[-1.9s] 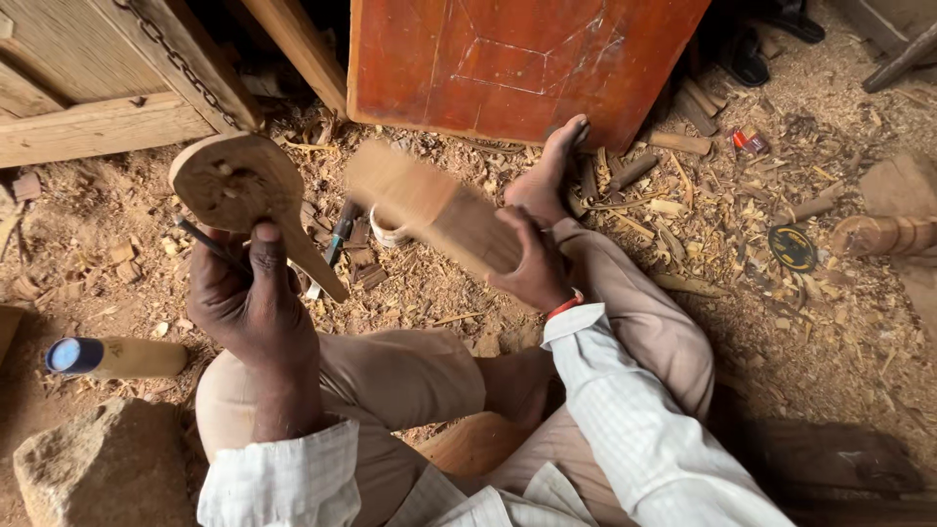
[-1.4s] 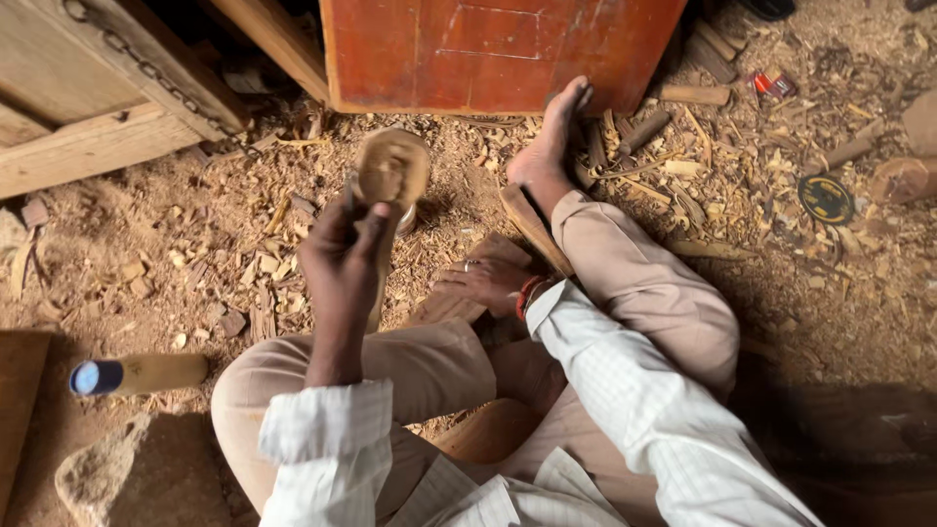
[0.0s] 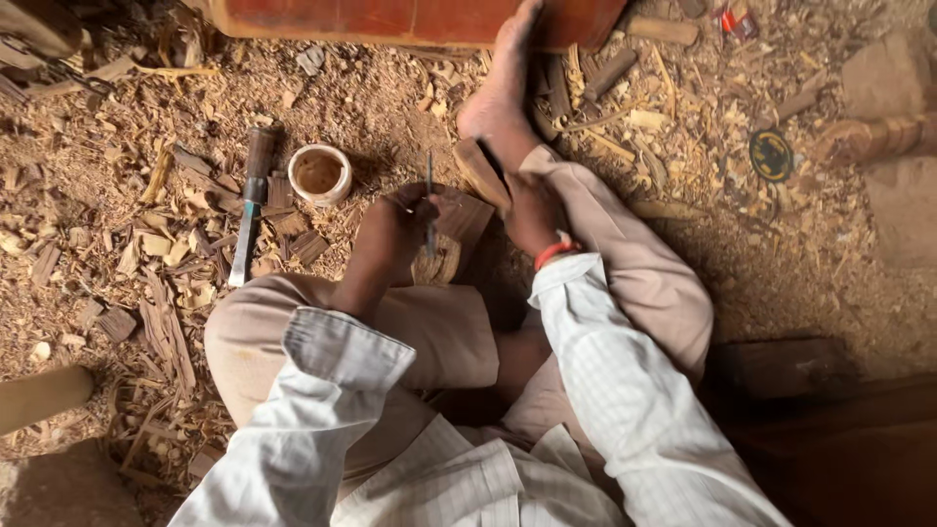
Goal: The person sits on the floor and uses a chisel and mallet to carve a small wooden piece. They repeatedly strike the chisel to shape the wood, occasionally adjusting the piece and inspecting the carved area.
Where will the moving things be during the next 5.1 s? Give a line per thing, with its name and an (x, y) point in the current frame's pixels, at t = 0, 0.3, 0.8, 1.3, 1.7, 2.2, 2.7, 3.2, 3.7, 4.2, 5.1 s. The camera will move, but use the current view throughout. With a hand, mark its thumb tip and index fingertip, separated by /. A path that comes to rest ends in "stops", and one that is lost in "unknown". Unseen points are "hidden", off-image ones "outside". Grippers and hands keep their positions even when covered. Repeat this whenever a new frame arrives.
carved wooden spoon: (433, 263) (433, 263) (423, 254) (442, 240) (438, 239) (428, 235) (563, 144) (586, 171) (609, 173) (481, 231) (473, 285)
thin metal chisel: (430, 202) (441, 196) (426, 150) (434, 176) (387, 195) (307, 227) (342, 222) (366, 219) (383, 216) hidden hidden
flat rectangular wooden block: (455, 233) (455, 233) (455, 233) (455, 233) (455, 233) (455, 233) (455, 257) (425, 238) (465, 243) (480, 255) (480, 255)
left hand: (433, 193)/(437, 188) (442, 193)/(439, 188) (428, 166)/(418, 169) (442, 186)/(434, 195) (429, 195)/(413, 204) (350, 241)/(312, 280) (454, 267)/(413, 256) (390, 227)/(364, 229) (406, 257)/(387, 243) (370, 220)/(361, 230) (421, 230)/(402, 235)
right hand: (500, 205)/(501, 174) (506, 239)/(503, 194) (430, 222)/(439, 219) (466, 211)/(474, 218) (479, 216)/(480, 199) (458, 214)/(457, 199) (628, 159)/(634, 144) (646, 156)/(659, 140) (655, 164)/(666, 146) (492, 183)/(486, 170) (488, 240)/(490, 231)

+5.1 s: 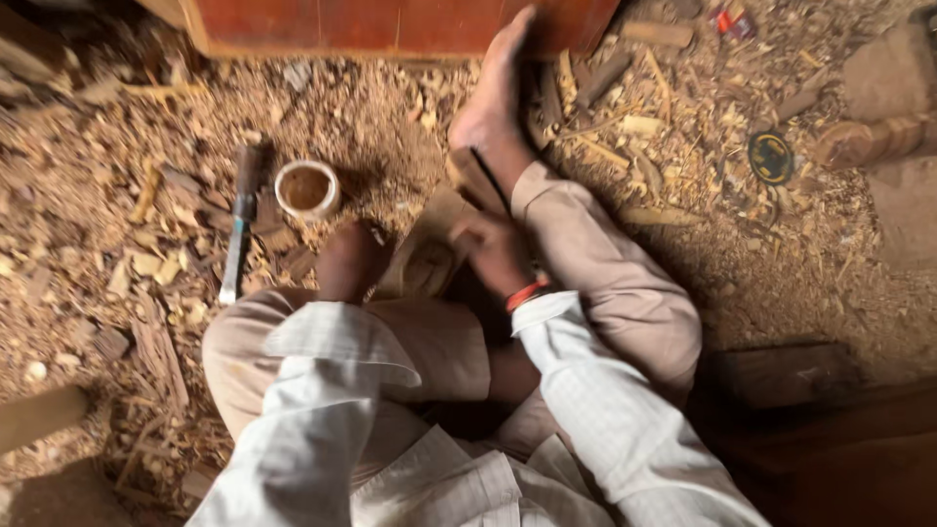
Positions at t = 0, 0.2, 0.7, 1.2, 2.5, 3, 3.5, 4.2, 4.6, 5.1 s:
two-tone wooden mallet: (477, 183) (482, 204) (521, 216) (575, 242) (491, 231) (517, 209) (571, 190) (548, 197) (490, 230) (517, 212)
thin metal chisel: hidden (376, 184) (419, 213) (462, 237) (467, 253) (475, 243) (472, 250) (472, 244) (474, 258) (480, 244)
left hand: (391, 228)/(374, 234) (375, 195)/(392, 200) (428, 222)/(434, 210) (455, 248)/(458, 234) (460, 255)/(475, 244) (466, 262)/(473, 250) (468, 258)/(474, 243) (463, 258)/(475, 241) (469, 254)/(479, 241) (468, 260)/(477, 249)
right hand: (459, 237)/(461, 229) (508, 255)/(509, 220) (549, 240)/(545, 230) (572, 295)/(558, 271) (525, 279)/(553, 208) (533, 279)/(561, 209) (564, 266)/(612, 203) (555, 275)/(604, 208) (521, 288)/(544, 214) (529, 286)/(562, 215)

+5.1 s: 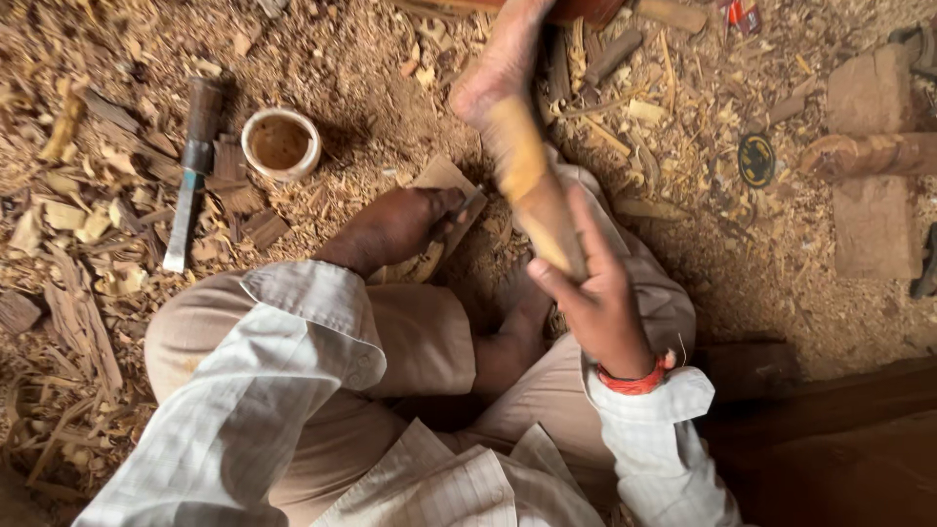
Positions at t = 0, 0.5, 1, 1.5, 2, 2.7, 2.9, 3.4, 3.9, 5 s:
two-tone wooden mallet: (533, 187) (588, 171) (521, 218) (577, 198) (522, 217) (517, 221) (579, 182) (521, 219) (558, 201) (525, 205)
left hand: (447, 227)/(457, 213) (450, 230)/(460, 214) (448, 236)/(461, 221) (447, 225)/(455, 209) (448, 225)/(464, 212) (450, 229)/(471, 217) (449, 225)/(467, 219) (449, 226)/(439, 212) (441, 231)/(437, 219) (436, 216)/(450, 197)
right hand: (525, 266)/(571, 190) (536, 253)/(601, 183) (514, 281)/(549, 203) (551, 272)/(599, 210) (527, 282)/(566, 201) (523, 274)/(569, 198) (551, 264)/(607, 200) (528, 274)/(569, 206) (537, 276)/(571, 216) (526, 274)/(563, 204)

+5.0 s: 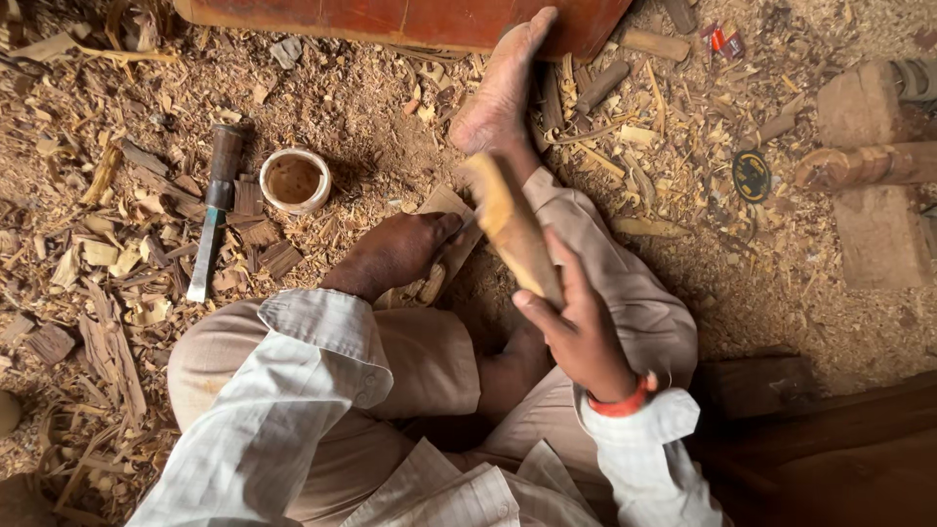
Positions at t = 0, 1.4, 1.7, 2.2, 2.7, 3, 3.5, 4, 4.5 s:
two-tone wooden mallet: (514, 228) (534, 203) (499, 228) (539, 191) (523, 269) stops
thin metal chisel: (458, 234) (461, 223) (448, 236) (450, 224) (448, 274) hidden hidden hidden hidden
thin-framed eyeglasses: hidden hidden hidden hidden hidden hidden (528, 366) (638, 436) outside
left hand: (441, 245)/(454, 226) (441, 260)/(446, 233) (441, 257)/(449, 225) (440, 254)/(437, 233) (435, 260)/(438, 241) (386, 356)/(398, 310) (470, 453)/(474, 426) (551, 523)/(585, 501) outside
right hand: (524, 295)/(558, 229) (531, 282)/(561, 220) (521, 283)/(542, 221) (537, 267)/(564, 218) (523, 182)/(539, 143) (568, 7)/outside (644, 336)/(624, 311) (760, 429)/(743, 426) (790, 502)/(760, 475)

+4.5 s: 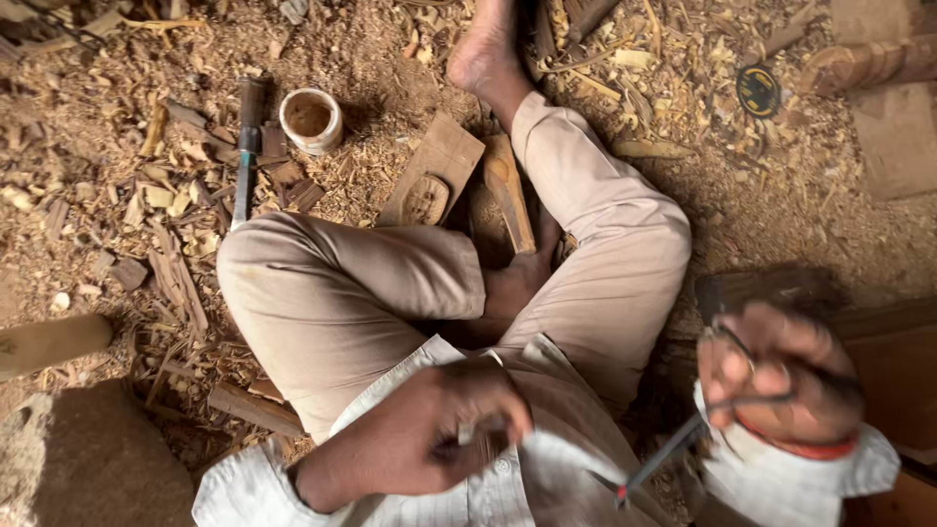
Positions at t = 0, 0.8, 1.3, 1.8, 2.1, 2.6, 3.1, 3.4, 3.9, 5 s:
two-tone wooden mallet: (509, 192) (509, 192) (509, 192) (509, 192) (509, 192) (509, 192) (515, 168) (522, 126) (467, 122) (523, 94)
thin-framed eyeglasses: (681, 436) (518, 446) (453, 393) stops
left hand: (508, 443)/(524, 431) (534, 404)/(531, 404) (399, 212)/(406, 210) (370, 147)/(377, 137) (392, 166)/(400, 164) (458, 190)/(472, 181) (451, 172)/(448, 163) (446, 182)/(447, 161) (447, 183)/(450, 161) (447, 184)/(454, 169)
right hand: (757, 369)/(728, 347) (541, 9)/outside outside outside (460, 95)/(470, 82) (501, 179)/(503, 170) (516, 221)/(535, 194) (529, 213)/(549, 155) (517, 200)/(524, 114) (517, 189)/(541, 136)

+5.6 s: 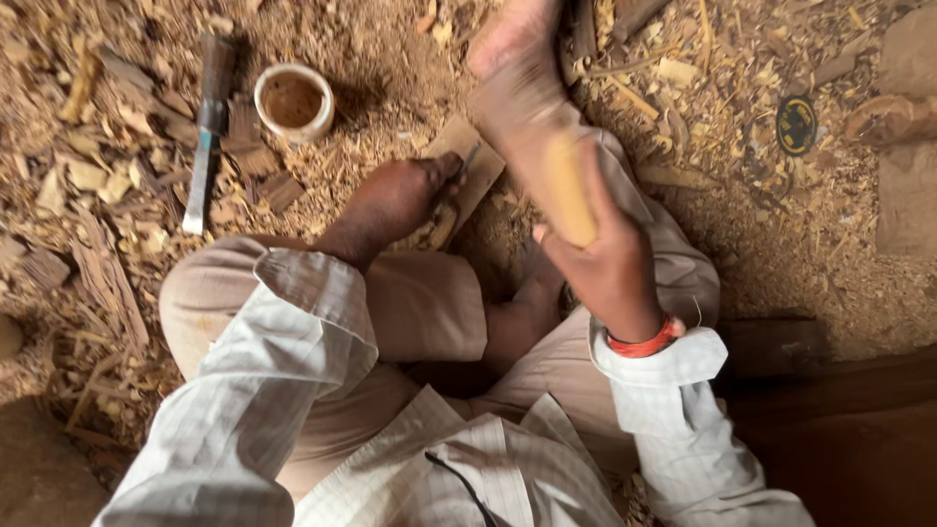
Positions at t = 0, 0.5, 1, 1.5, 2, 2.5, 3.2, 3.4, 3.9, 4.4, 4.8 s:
two-tone wooden mallet: (539, 149) (601, 122) (525, 169) (589, 127) (520, 170) (600, 150) (512, 160) (549, 147) (553, 147) (517, 165) (508, 168)
thin metal chisel: (464, 164) (467, 169) (464, 183) (469, 171) (462, 185) (462, 158) (460, 170) (458, 160) (469, 171) (459, 183) (459, 182)
left hand: (452, 186)/(455, 179) (454, 191)/(456, 180) (451, 194)/(459, 182) (454, 196)/(457, 186) (451, 197)/(454, 185) (444, 187)/(446, 173) (437, 194)/(446, 173) (436, 199)/(440, 172) (442, 202)/(445, 180) (448, 193)/(449, 176) (448, 203)/(455, 178)
right hand: (542, 226)/(593, 143) (542, 220)/(588, 151) (529, 233)/(574, 146) (539, 228)/(583, 151) (529, 237)/(579, 153) (560, 235)/(630, 158) (517, 238)/(556, 163) (535, 238)/(599, 159) (529, 234)/(592, 160) (532, 232)/(558, 158) (530, 242)/(558, 151)

